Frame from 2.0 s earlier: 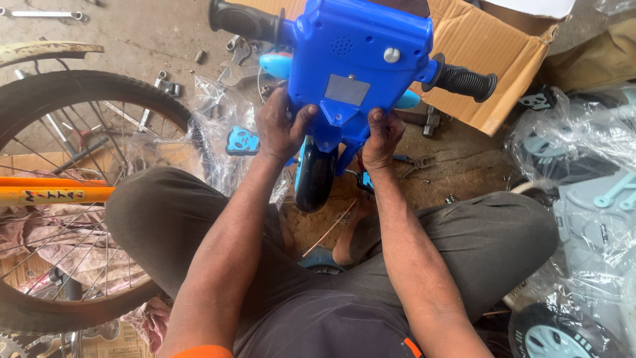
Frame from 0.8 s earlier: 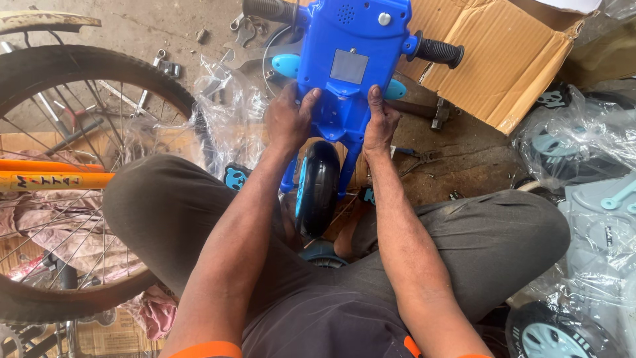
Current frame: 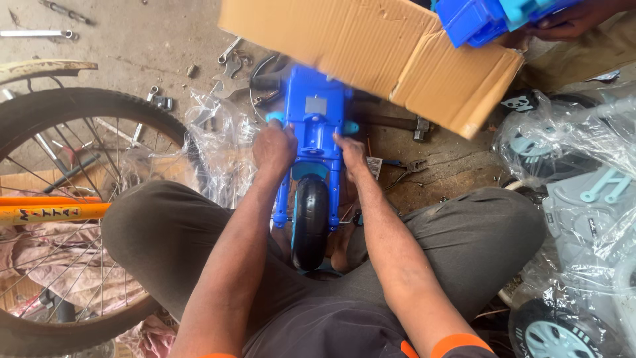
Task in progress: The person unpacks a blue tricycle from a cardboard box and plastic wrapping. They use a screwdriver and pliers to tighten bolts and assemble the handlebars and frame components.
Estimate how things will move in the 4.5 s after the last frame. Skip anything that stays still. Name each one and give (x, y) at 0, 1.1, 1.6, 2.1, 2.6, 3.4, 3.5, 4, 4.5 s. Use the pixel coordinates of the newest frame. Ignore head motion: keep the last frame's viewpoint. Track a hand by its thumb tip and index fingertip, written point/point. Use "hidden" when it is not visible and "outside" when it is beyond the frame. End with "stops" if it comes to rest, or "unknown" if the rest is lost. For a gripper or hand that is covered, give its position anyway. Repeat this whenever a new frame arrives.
left hand: (291, 123)/(280, 129) (378, 98)/(392, 104) (320, 75)/(321, 75) (311, 116)/(307, 120) (307, 149)/(308, 146) (320, 125)/(320, 123) (322, 123)/(322, 119) (297, 141)/(296, 136) (300, 133)/(302, 130)
right hand: (330, 127)/(330, 134) (389, 124)/(378, 124) (389, 133)/(393, 117) (369, 123)/(369, 124) (352, 122)/(350, 122) (356, 122)/(351, 121) (356, 123)/(353, 121) (346, 128)/(342, 127) (344, 129)/(341, 129)

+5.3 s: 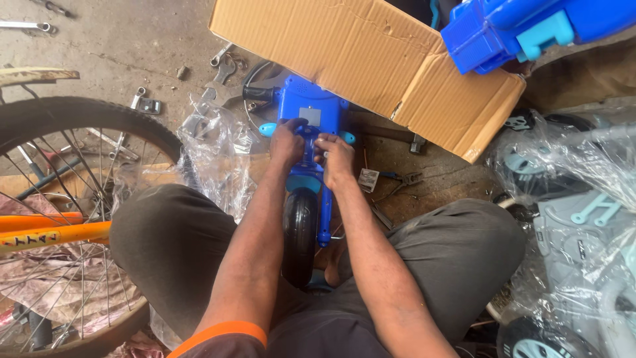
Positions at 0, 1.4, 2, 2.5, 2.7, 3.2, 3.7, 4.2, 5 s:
left hand: (300, 132)/(309, 111) (307, 129)/(311, 108) (307, 129)/(312, 110) (303, 133)/(312, 111) (307, 129)/(311, 110) (292, 121)/(289, 110) (344, 120)/(341, 118) (307, 135)/(302, 130) (316, 120)/(309, 125)
right hand: (316, 134)/(316, 128) (308, 120)/(312, 118) (308, 119)/(314, 120) (305, 123)/(312, 124) (306, 125)/(310, 126) (328, 122)/(320, 123) (326, 140)/(321, 149) (379, 140)/(390, 144) (398, 152)/(397, 150)

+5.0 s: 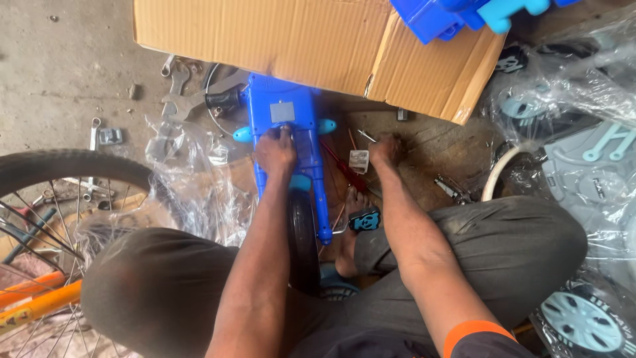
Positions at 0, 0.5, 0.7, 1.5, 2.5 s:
red-handled screwdriver: (342, 166) (331, 156) (327, 151) (312, 135) (340, 146)
left hand: (287, 112)/(282, 118) (285, 115)/(280, 122) (289, 118)/(281, 122) (289, 125)/(283, 124) (285, 117)/(281, 123)
right hand: (384, 124)/(384, 122) (328, 135)/(328, 137) (337, 144)/(341, 148) (320, 138)/(326, 144) (338, 151)/(343, 146)

